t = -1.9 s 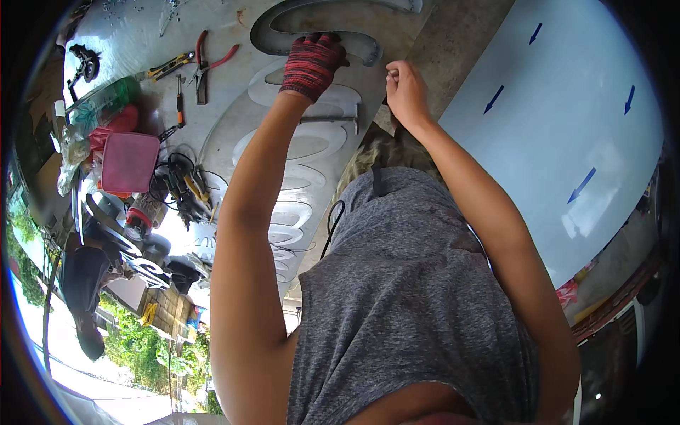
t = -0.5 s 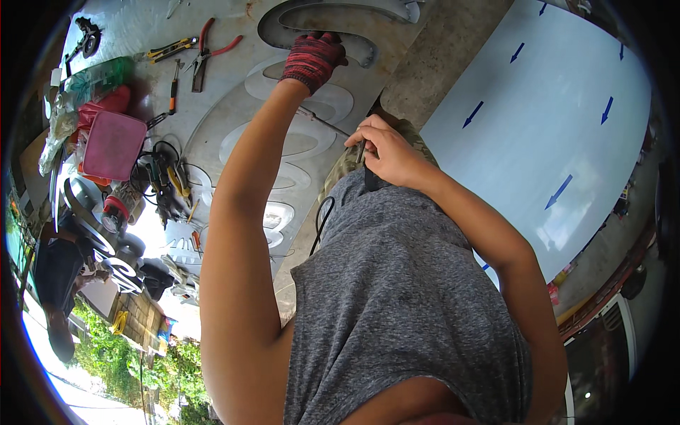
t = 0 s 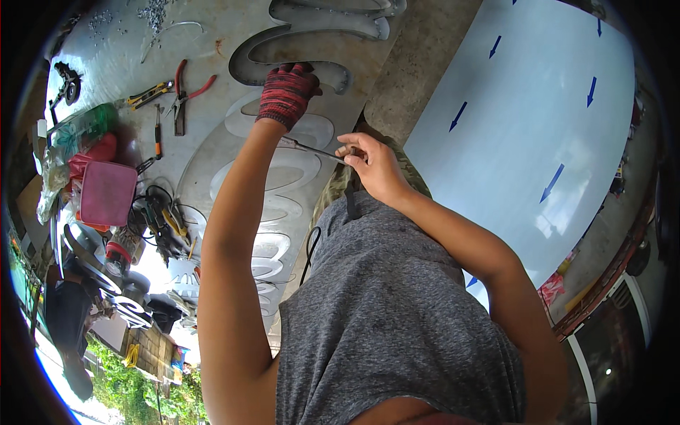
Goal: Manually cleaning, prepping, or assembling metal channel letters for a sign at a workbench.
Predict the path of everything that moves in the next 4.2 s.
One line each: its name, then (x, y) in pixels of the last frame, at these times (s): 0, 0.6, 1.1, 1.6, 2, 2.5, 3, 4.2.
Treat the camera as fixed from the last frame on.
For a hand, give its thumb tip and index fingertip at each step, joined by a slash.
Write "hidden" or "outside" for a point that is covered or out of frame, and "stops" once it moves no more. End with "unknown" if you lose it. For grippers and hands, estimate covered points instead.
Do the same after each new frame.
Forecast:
T-handled metal scraper tool: (317, 152) (320, 143) (382, 116) (364, 102) (354, 109) (333, 99) (326, 104) (357, 93)
left hand: (315, 92)/(314, 82) (315, 90)/(312, 83) (316, 90)/(315, 84) (316, 88)/(316, 83) (318, 90)/(317, 83) (319, 88)/(315, 80) (334, 77)/(321, 57) (320, 93)/(318, 88)
right hand: (348, 161)/(339, 142) (337, 146)/(329, 132) (426, 152)/(407, 150) (420, 137)/(414, 138) (412, 138)/(412, 139) (392, 123)/(398, 125) (378, 124)/(348, 100) (371, 100)/(371, 94)

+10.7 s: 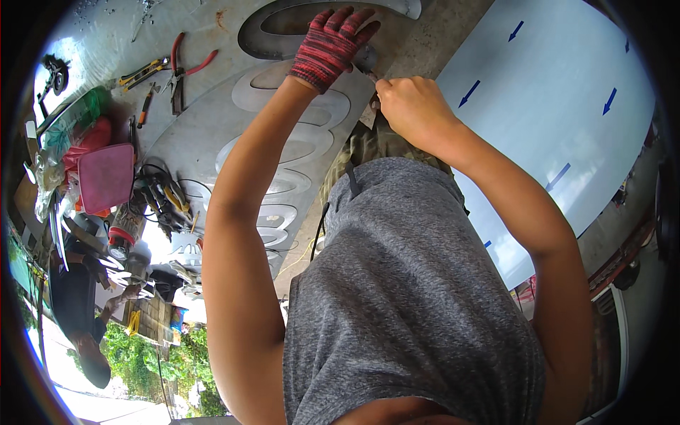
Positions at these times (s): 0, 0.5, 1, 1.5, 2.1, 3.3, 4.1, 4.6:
left hand: (351, 55)/(369, 28) (346, 64)/(356, 40) (348, 57)/(355, 38) (332, 53)/(333, 38) (339, 45)/(336, 37) (348, 44)/(348, 40) (330, 58)/(343, 49) (337, 59)/(345, 49)
right hand: (389, 102)/(389, 92) (384, 102)/(384, 96) (387, 96)/(387, 90) (388, 91)/(380, 81) (383, 88)/(379, 82) (382, 88)/(385, 85) (388, 85)/(393, 89) (379, 93)/(382, 94)

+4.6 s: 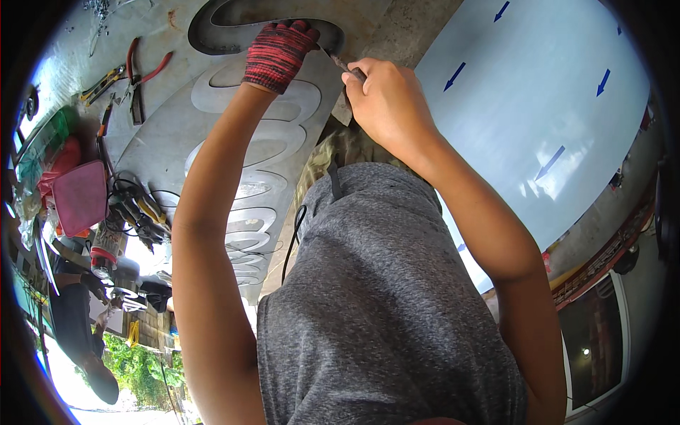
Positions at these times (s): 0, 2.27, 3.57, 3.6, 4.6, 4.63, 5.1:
T-handled metal scraper tool: (343, 66) (367, 129) (369, 86) (368, 86) (365, 71) (364, 72) (351, 72)
left hand: (305, 46)/(313, 35) (324, 110)/(336, 93) (350, 78)/(320, 63) (351, 78)/(321, 62) (333, 62)/(331, 53) stops
right hand: (349, 78)/(353, 79) (398, 171)/(396, 142) (401, 86)/(378, 86) (402, 85)/(379, 85) (360, 100)/(389, 48) (362, 107)/(396, 39) (384, 122)/(354, 88)

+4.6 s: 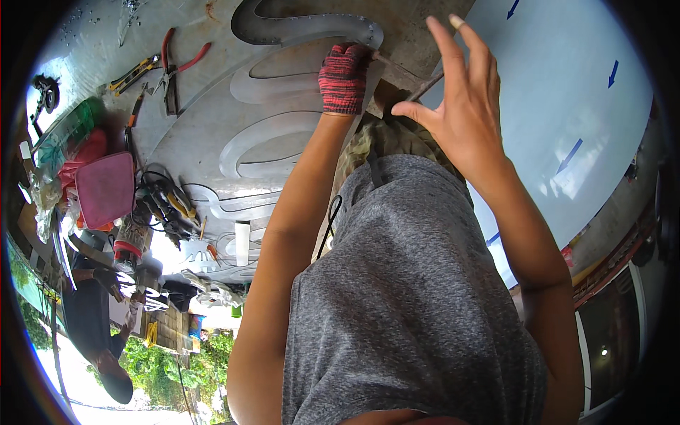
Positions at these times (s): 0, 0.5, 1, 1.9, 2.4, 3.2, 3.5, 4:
T-handled metal scraper tool: (398, 67) (389, 66) (382, 59) (369, 52) (375, 53) (380, 52) (376, 57) (384, 57)
left hand: (368, 57)/(366, 49) (368, 57)/(368, 49) (343, 41)/(343, 23) (339, 34)/(353, 24) (345, 34)/(354, 30) (359, 32)/(361, 29) (365, 36)/(369, 33) (357, 31)/(363, 26)
right hand: (408, 93)/(437, 33) (423, 112)/(395, 78) (416, 83)/(405, 69) (398, 65)/(403, 61) (399, 63)/(393, 50) (404, 57)/(394, 43) (405, 62)/(399, 58) (413, 66)/(400, 55)

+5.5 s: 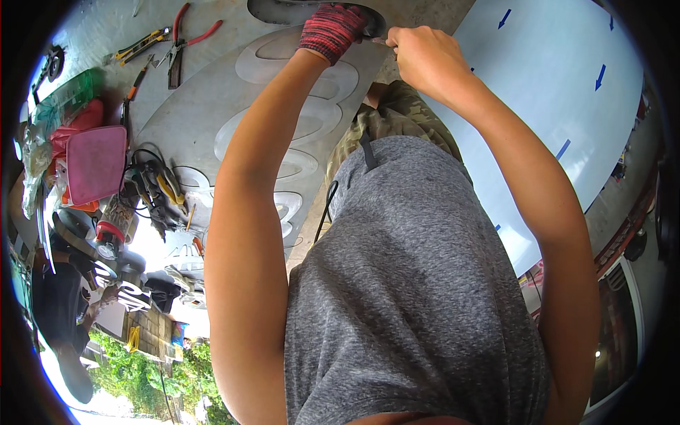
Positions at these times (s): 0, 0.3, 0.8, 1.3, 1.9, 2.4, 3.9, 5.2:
T-handled metal scraper tool: (381, 41) (381, 42) (380, 42) (380, 41) (381, 41) (419, 89) (401, 58) (385, 38)
left hand: (358, 38)/(356, 24) (353, 32)/(354, 23) (367, 45)/(353, 31) (363, 40)/(351, 32) (335, 33)/(341, 25) (328, 33)/(333, 29) (333, 27)/(329, 20) (346, 21)/(345, 17)
right hand: (403, 51)/(396, 44) (403, 53)/(396, 45) (402, 59)/(400, 56) (401, 57)/(398, 52) (410, 62)/(403, 54) (452, 121)/(438, 104) (442, 90)/(427, 67) (431, 53)/(421, 46)

